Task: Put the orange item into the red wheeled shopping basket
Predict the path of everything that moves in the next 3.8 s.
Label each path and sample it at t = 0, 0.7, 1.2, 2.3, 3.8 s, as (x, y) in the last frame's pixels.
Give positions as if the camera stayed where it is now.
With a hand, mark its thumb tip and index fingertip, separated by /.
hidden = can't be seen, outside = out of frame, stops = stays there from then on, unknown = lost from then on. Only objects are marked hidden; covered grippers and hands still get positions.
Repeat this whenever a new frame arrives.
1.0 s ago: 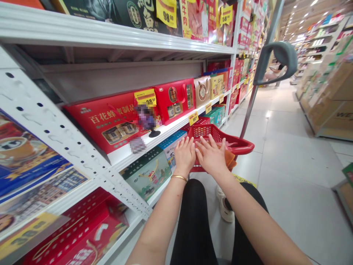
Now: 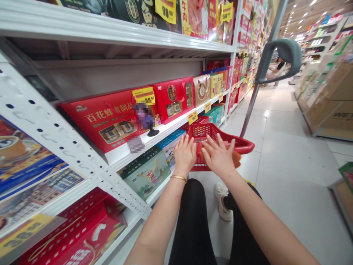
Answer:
orange cloth: (236, 158) (230, 157) (229, 157) (232, 158) (224, 160)
right hand: (204, 149)/(202, 142) (200, 149)/(199, 142) (198, 148)/(197, 142) (200, 149)/(199, 142) (220, 145)/(219, 139)

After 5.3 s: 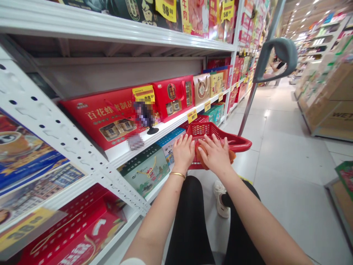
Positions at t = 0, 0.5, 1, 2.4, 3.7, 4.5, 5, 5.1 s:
orange cloth: (229, 156) (226, 157) (229, 156) (217, 161) (215, 160) (228, 156) stops
right hand: (201, 148)/(199, 141) (194, 148)/(193, 142) (200, 146)/(199, 140) (214, 145)/(213, 138) (211, 145)/(210, 138) (200, 148)/(198, 140) (200, 147)/(199, 140) (195, 148)/(195, 141)

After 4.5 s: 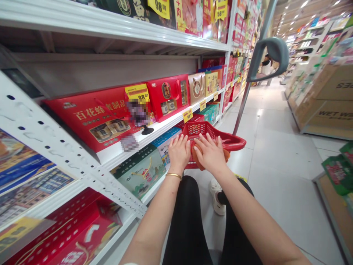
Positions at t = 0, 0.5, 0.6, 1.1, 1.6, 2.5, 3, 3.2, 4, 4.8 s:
orange cloth: (223, 155) (224, 156) (222, 156) (213, 156) (216, 157) (213, 156) stops
right hand: (195, 147)/(194, 139) (195, 147)/(195, 139) (191, 148)/(190, 141) (199, 145)/(198, 138) (207, 144)/(206, 137) (204, 147)/(203, 138) (196, 149)/(195, 140) (215, 143)/(214, 136) (195, 149)/(194, 141) (195, 150)/(195, 142)

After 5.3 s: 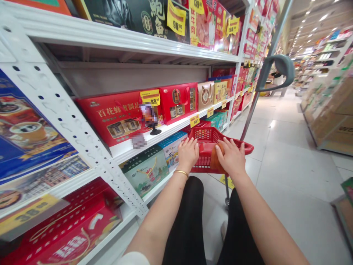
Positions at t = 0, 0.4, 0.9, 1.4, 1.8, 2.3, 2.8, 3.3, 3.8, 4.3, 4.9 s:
orange cloth: (217, 160) (230, 153) (221, 161) (215, 177) (209, 178) (200, 186) (212, 195) (207, 187) (194, 178) (210, 179) (218, 178)
red wheeled shopping basket: (211, 148) (213, 146) (214, 149) (214, 153) (213, 155) (219, 163) (221, 164) (223, 166) (222, 170) (223, 167) (220, 164)
left hand: (198, 144)/(198, 140) (203, 140)/(202, 138) (190, 138)/(192, 136) (206, 139)/(205, 134) (201, 142)/(201, 136) (188, 144)/(192, 135) (203, 159)/(204, 147) (197, 160)/(199, 144) (192, 152)/(186, 132) (197, 157)/(191, 139) (189, 153)/(186, 137)
right hand: (218, 146)/(219, 140) (231, 139)/(231, 140) (217, 151)/(222, 146) (210, 166)/(207, 157) (206, 170)/(203, 160) (200, 186)/(190, 175) (212, 191)/(205, 186) (211, 164)/(205, 157) (188, 167)/(194, 157) (204, 168)/(206, 160) (212, 169)/(212, 159)

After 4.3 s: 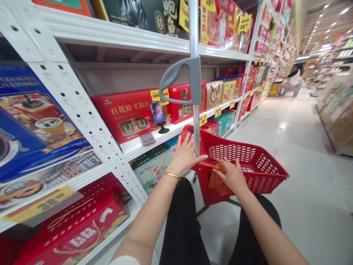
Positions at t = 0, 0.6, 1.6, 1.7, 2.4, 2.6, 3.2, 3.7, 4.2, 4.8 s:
orange cloth: (220, 180) (227, 179) (219, 172) (219, 173) (222, 168) (221, 167) (221, 170) (221, 173) (219, 170) (202, 162)
red wheeled shopping basket: (234, 168) (230, 165) (229, 160) (229, 160) (230, 156) (231, 155) (230, 155) (233, 157) stops
left hand: (208, 156)/(201, 138) (198, 152)/(196, 136) (197, 146)/(192, 132) (196, 147)/(192, 133) (200, 143)/(196, 130) (198, 143)/(196, 130) (197, 143)/(194, 129) (196, 143)/(194, 129) (195, 143)/(194, 129) (197, 141)/(194, 127)
right hand: (214, 168)/(215, 160) (221, 170)/(221, 160) (213, 164)/(215, 157) (213, 164)/(215, 157) (215, 160)/(218, 155) (214, 160)/(217, 155) (215, 160)/(217, 156) (215, 161)/(217, 157) (213, 161)/(215, 157) (195, 152)/(198, 140)

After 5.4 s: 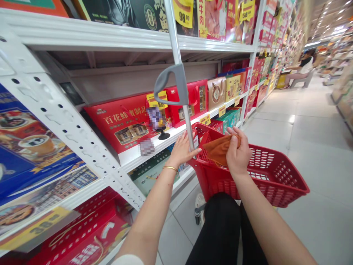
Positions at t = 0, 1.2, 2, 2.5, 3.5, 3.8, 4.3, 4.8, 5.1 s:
orange cloth: (218, 149) (216, 165) (203, 163) (215, 166) (217, 166) (203, 161) (214, 164) (229, 170) (215, 165)
left hand: (201, 150)/(196, 133) (201, 150)/(195, 132) (200, 149)/(196, 133) (200, 148)/(195, 133) (200, 148)/(194, 132) (199, 148)/(192, 131) (201, 153)/(190, 135) (218, 168)/(222, 151) (212, 162)/(214, 147)
right hand: (234, 140)/(234, 128) (211, 168)/(213, 153) (196, 164)/(200, 148) (210, 169)/(213, 154) (213, 168)/(214, 154) (197, 162)/(200, 150) (211, 166)/(212, 154) (224, 170)/(225, 158) (210, 165)/(210, 154)

